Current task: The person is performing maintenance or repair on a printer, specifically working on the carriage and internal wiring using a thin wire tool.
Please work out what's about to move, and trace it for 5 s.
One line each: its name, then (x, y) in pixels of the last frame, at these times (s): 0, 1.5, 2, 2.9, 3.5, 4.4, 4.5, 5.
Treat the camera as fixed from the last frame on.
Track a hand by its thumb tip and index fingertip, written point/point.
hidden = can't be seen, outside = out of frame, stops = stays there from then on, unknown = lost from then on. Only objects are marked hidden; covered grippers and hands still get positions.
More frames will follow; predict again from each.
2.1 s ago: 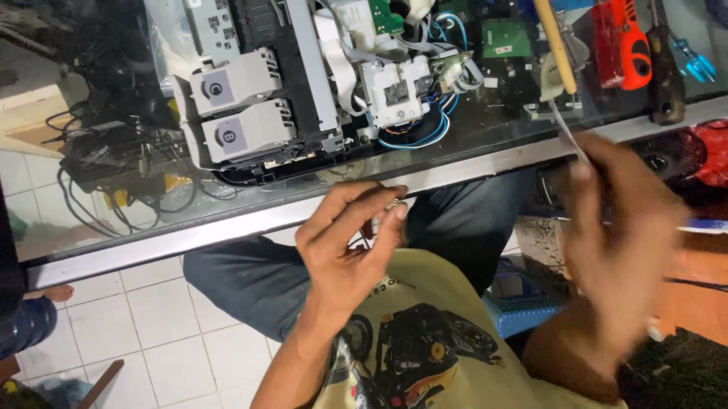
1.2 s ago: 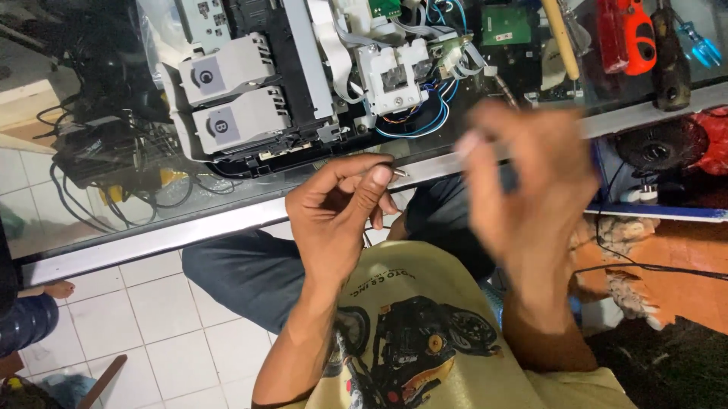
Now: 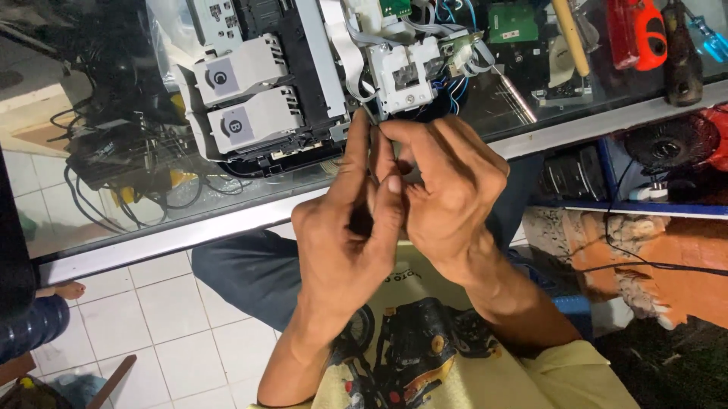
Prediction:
short silver metal rod: (371, 118) hidden hidden (416, 101) (395, 136) (396, 158) (408, 171) (393, 174)
left hand: (392, 188)/(356, 123) (397, 83)/(375, 44) (377, 75)/(367, 26) (335, 143)/(270, 17) (327, 157)/outside (376, 83)/(389, 54) (388, 83)/(397, 50) (408, 74)/(399, 56)
right hand: (383, 133)/(388, 132) (385, 113)/(384, 122) (390, 112)/(388, 130) (444, 107)/(448, 114) (414, 145)/(420, 152) (417, 168)/(422, 173) (422, 183)/(434, 184) (399, 206)/(391, 175)

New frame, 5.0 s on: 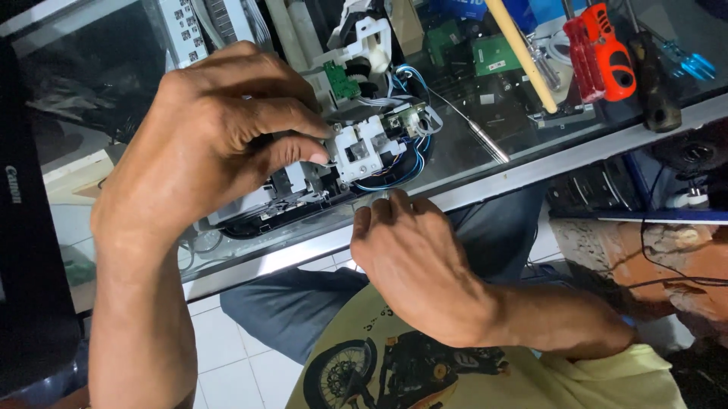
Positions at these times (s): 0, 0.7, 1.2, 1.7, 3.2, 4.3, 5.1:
short silver metal rod: (353, 229) (326, 238) (306, 236) (305, 242) (341, 247) (360, 236) (332, 196)
left hand: (334, 159)/(329, 142) (329, 158)/(314, 126) (333, 157)/(313, 126) (330, 158)/(314, 125) (310, 195)/(296, 149) (343, 240)/(340, 223) (267, 192)/(273, 154)
right hand: (378, 249)/(369, 220) (348, 241)/(353, 244) (321, 242)/(330, 244) (320, 244)/(327, 245) (362, 253)/(362, 242) (377, 234)/(383, 231) (363, 194)/(357, 190)

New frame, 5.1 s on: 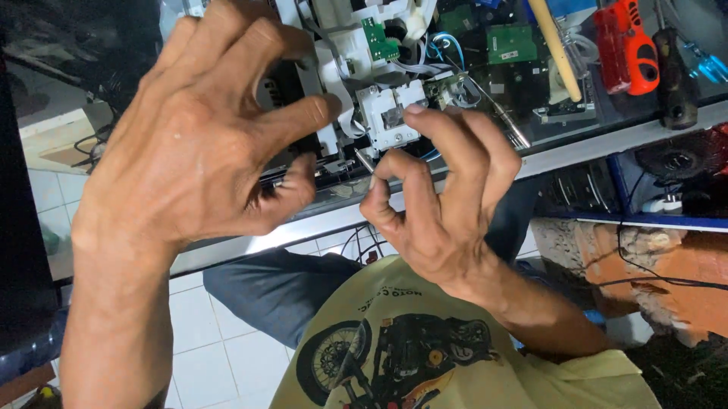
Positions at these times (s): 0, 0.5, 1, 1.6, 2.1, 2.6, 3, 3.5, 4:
short silver metal rod: (366, 162) (353, 143) hidden hidden hidden hidden hidden hidden hidden
left hand: (298, 152)/(308, 110) (313, 163)/(313, 129) (329, 172)/(309, 145) (327, 217)/(321, 152) (303, 166)/(328, 123) (282, 155)/(322, 143) (288, 147)/(293, 150) (279, 152)/(297, 133) (281, 163)/(280, 153)
right hand: (401, 162)/(393, 158) (395, 129)/(377, 149) (391, 156)/(376, 156) (383, 144)/(373, 151) (384, 139)/(365, 137) (347, 134)/(358, 141) (349, 121)/(348, 119) (340, 144)/(328, 115) (356, 158)/(332, 114)

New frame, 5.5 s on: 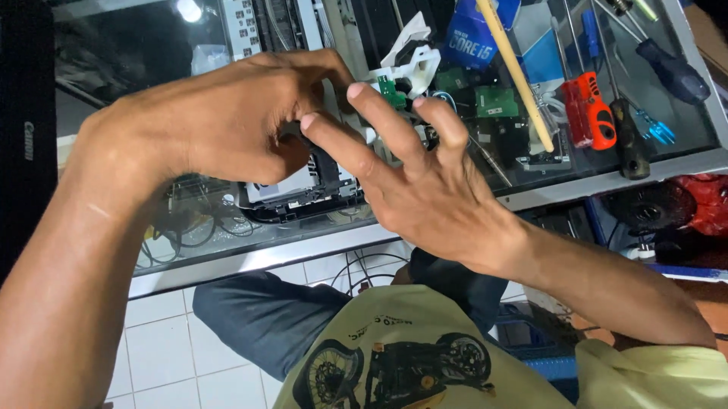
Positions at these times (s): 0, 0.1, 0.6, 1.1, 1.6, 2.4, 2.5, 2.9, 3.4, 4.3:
thin metal pick tool with silver handle: (481, 151) (481, 151) (481, 151) (481, 151) (481, 151) (481, 151) (481, 151) (481, 151) (485, 148) (484, 191)
short silver metal rod: hidden hidden hidden hidden (432, 206) (398, 243) (424, 240) (542, 230) (544, 231) (568, 233)
left hand: (287, 145)/(273, 157) (289, 145)/(274, 157) (292, 138)/(289, 158) (303, 139)/(317, 161) (333, 147)/(372, 148) (349, 150)/(357, 145) (378, 237)/(371, 217) (483, 182)/(501, 143) (494, 186)/(510, 149) (501, 218)/(490, 228)
right hand: (393, 143)/(315, 126) (385, 142)/(315, 118) (398, 156)/(336, 113) (384, 146)/(320, 119) (451, 204)/(450, 204) (414, 251)/(411, 246) (438, 244)/(432, 247) (547, 231)/(540, 231) (547, 233)/(543, 234) (570, 235)/(565, 239)

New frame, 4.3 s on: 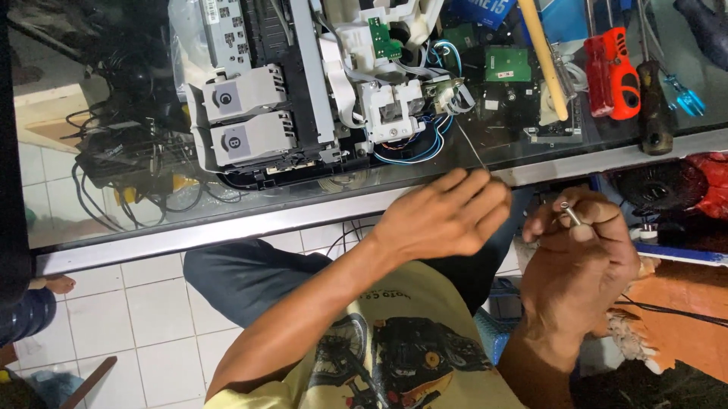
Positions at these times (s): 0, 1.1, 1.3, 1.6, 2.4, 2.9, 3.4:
thin metal pick tool with silver handle: (483, 166) (364, 215) (360, 196) (358, 190) (368, 195) (390, 193) (393, 185)
short silver metal rod: (572, 216) (549, 210) (539, 208) (516, 211) (446, 224) (452, 224) (446, 224)
left hand: (500, 197)/(487, 207) (391, 243)/(411, 260) (393, 228)/(404, 247) (389, 226)/(404, 245) (397, 232)/(401, 246) (403, 241)/(402, 251) (414, 229)/(416, 232)
right hand: (575, 218)/(569, 222) (557, 215)/(549, 215) (547, 216)/(536, 212) (527, 216)/(517, 215) (464, 229)/(465, 225) (468, 226)/(467, 225) (463, 227)/(460, 225)

